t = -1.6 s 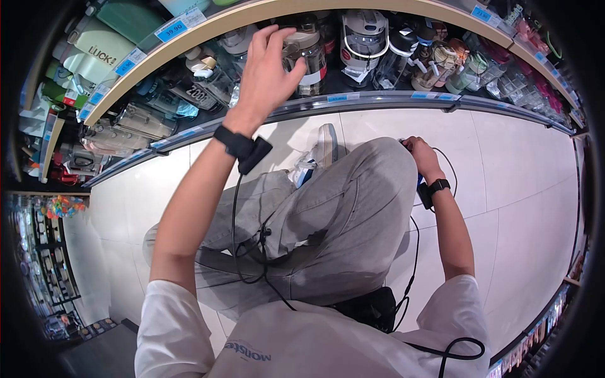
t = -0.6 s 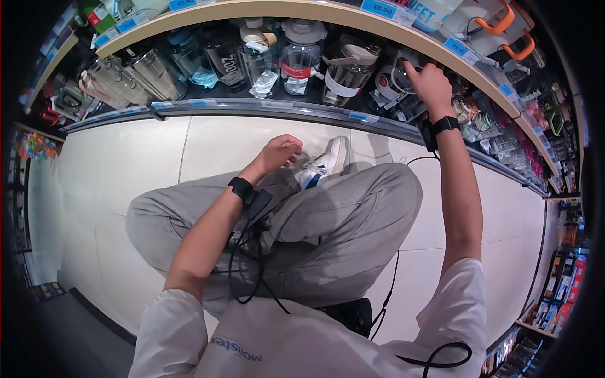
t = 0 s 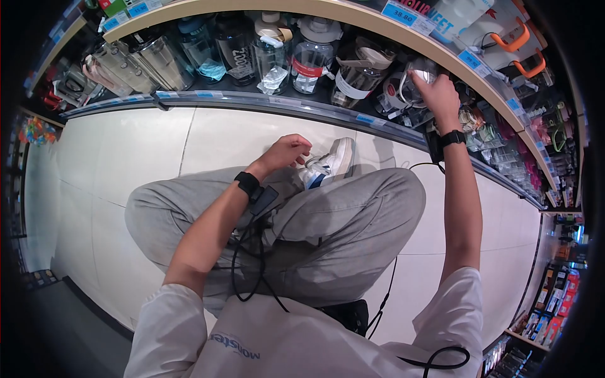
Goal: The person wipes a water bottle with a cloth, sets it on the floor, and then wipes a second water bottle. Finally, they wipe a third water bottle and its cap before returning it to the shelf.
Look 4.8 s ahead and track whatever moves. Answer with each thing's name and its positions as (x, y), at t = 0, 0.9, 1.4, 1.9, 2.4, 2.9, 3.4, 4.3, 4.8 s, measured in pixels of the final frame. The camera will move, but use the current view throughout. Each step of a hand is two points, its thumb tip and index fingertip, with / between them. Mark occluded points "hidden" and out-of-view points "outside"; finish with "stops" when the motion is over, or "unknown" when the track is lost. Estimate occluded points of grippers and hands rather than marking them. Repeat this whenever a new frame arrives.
clear water bottle with white lid and handle: (408, 87) (414, 137) (406, 192) (404, 181) (403, 180) (404, 181) stops
blue cloth: hidden hidden hidden hidden hidden hidden (412, 245) (473, 228) (404, 178)
left hand: (308, 147)/(310, 148) (354, 165)/(348, 114) (356, 223)/(381, 159) (362, 222)/(373, 156) (363, 220)/(370, 153) (359, 221)/(372, 156) (362, 223)/(373, 157) stops
right hand: (411, 76)/(435, 81) (472, 163)/(485, 144) (471, 203)/(465, 177) (427, 191)/(425, 187) (403, 207)/(400, 203) (420, 210)/(421, 203) (421, 232)/(424, 223) (520, 234)/(520, 206) (406, 198)/(410, 173)

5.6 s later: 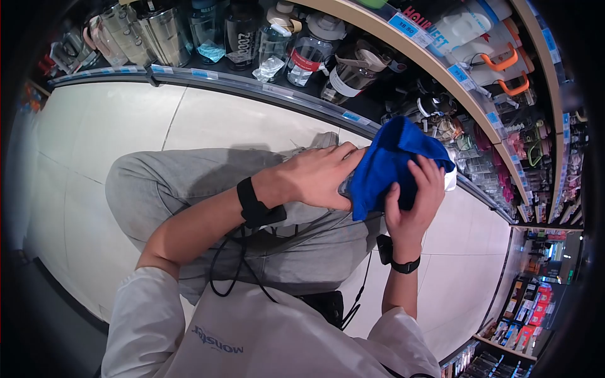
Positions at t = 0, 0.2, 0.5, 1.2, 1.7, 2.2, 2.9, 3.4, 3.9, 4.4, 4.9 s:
clear water bottle with white lid and handle: (392, 178) (393, 177) (391, 180) (399, 178) (393, 182) (391, 187) (390, 192) (382, 172) stops
blue cloth: (395, 165) (395, 165) (387, 165) (364, 175) (352, 181) (335, 193) (323, 222) (338, 210) (385, 189) (389, 181) (341, 208)
left hand: (352, 204)/(358, 151) (352, 207)/(361, 150) (340, 213)/(359, 157) (340, 177)/(344, 173) (328, 176)/(333, 175) (367, 167)/(366, 168) (358, 219)/(371, 165) (358, 195)/(358, 157) (352, 191)/(358, 162) (344, 189)/(358, 149) (353, 180)/(358, 149)
right hand: (396, 184)/(410, 162) (397, 184)/(409, 163) (379, 190)/(384, 170) (338, 217)/(345, 204) (324, 225)/(320, 219) (315, 237)/(314, 236) (313, 250)/(315, 249) (345, 233)/(350, 233) (401, 210)/(407, 198) (381, 207)/(403, 195) (334, 238)/(337, 230)

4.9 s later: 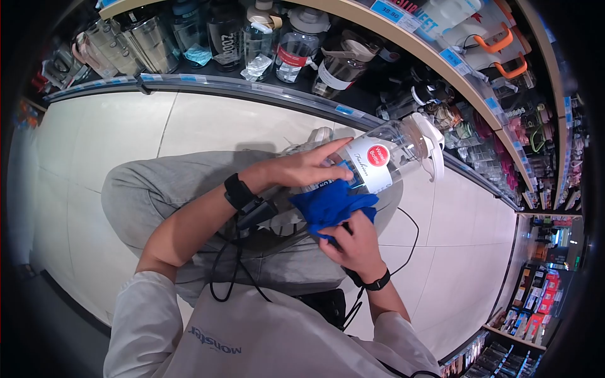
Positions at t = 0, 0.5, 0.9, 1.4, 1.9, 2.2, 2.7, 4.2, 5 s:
clear water bottle with white lid and handle: (371, 164) (370, 159) (367, 180) (366, 168) (364, 177) (359, 181) (362, 152) (361, 155) (290, 98)
blue cloth: (333, 206) (347, 198) (402, 183) (338, 209) (318, 219) (393, 187) (364, 205) (400, 182) outside
left hand: (343, 177)/(349, 143) (348, 168)/(352, 149) (349, 180)/(350, 168) (339, 167)/(346, 158) (346, 180)/(352, 149) (343, 175)/(347, 162) (325, 146)/(349, 155) (342, 193)/(357, 123) (232, 135)/(282, 88)
right hand: (327, 237)/(329, 230) (365, 218)/(373, 212) (403, 203)/(414, 197) (343, 236)/(351, 230) (332, 242)/(337, 236) (399, 205)/(409, 200) (358, 223)/(372, 216) (422, 208)/(434, 200) (423, 11)/outside

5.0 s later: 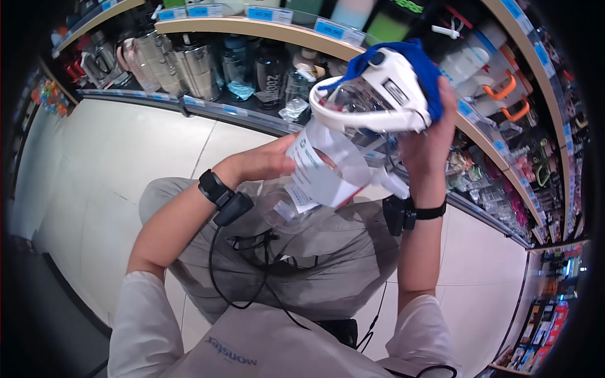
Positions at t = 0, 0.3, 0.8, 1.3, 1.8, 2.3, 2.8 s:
clear water bottle with white lid and handle: (340, 146) (304, 128) (304, 150) (298, 158) (292, 161) (290, 159) (280, 156)
blue cloth: (408, 62) (330, 75) (322, 120) (312, 129) (303, 129) (312, 128) (315, 139)
left hand: (297, 170)/(328, 135) (281, 163)/(294, 121) (281, 174)/(290, 131) (279, 179)/(287, 142) (280, 175)/(293, 141) (287, 164)/(295, 126) (271, 163)/(289, 131)
right hand: (441, 83)/(414, 66) (357, 76)/(338, 79) (330, 117)/(324, 123) (314, 128)/(314, 129) (308, 126)/(312, 121) (316, 120)/(314, 121) (320, 123)/(313, 125)

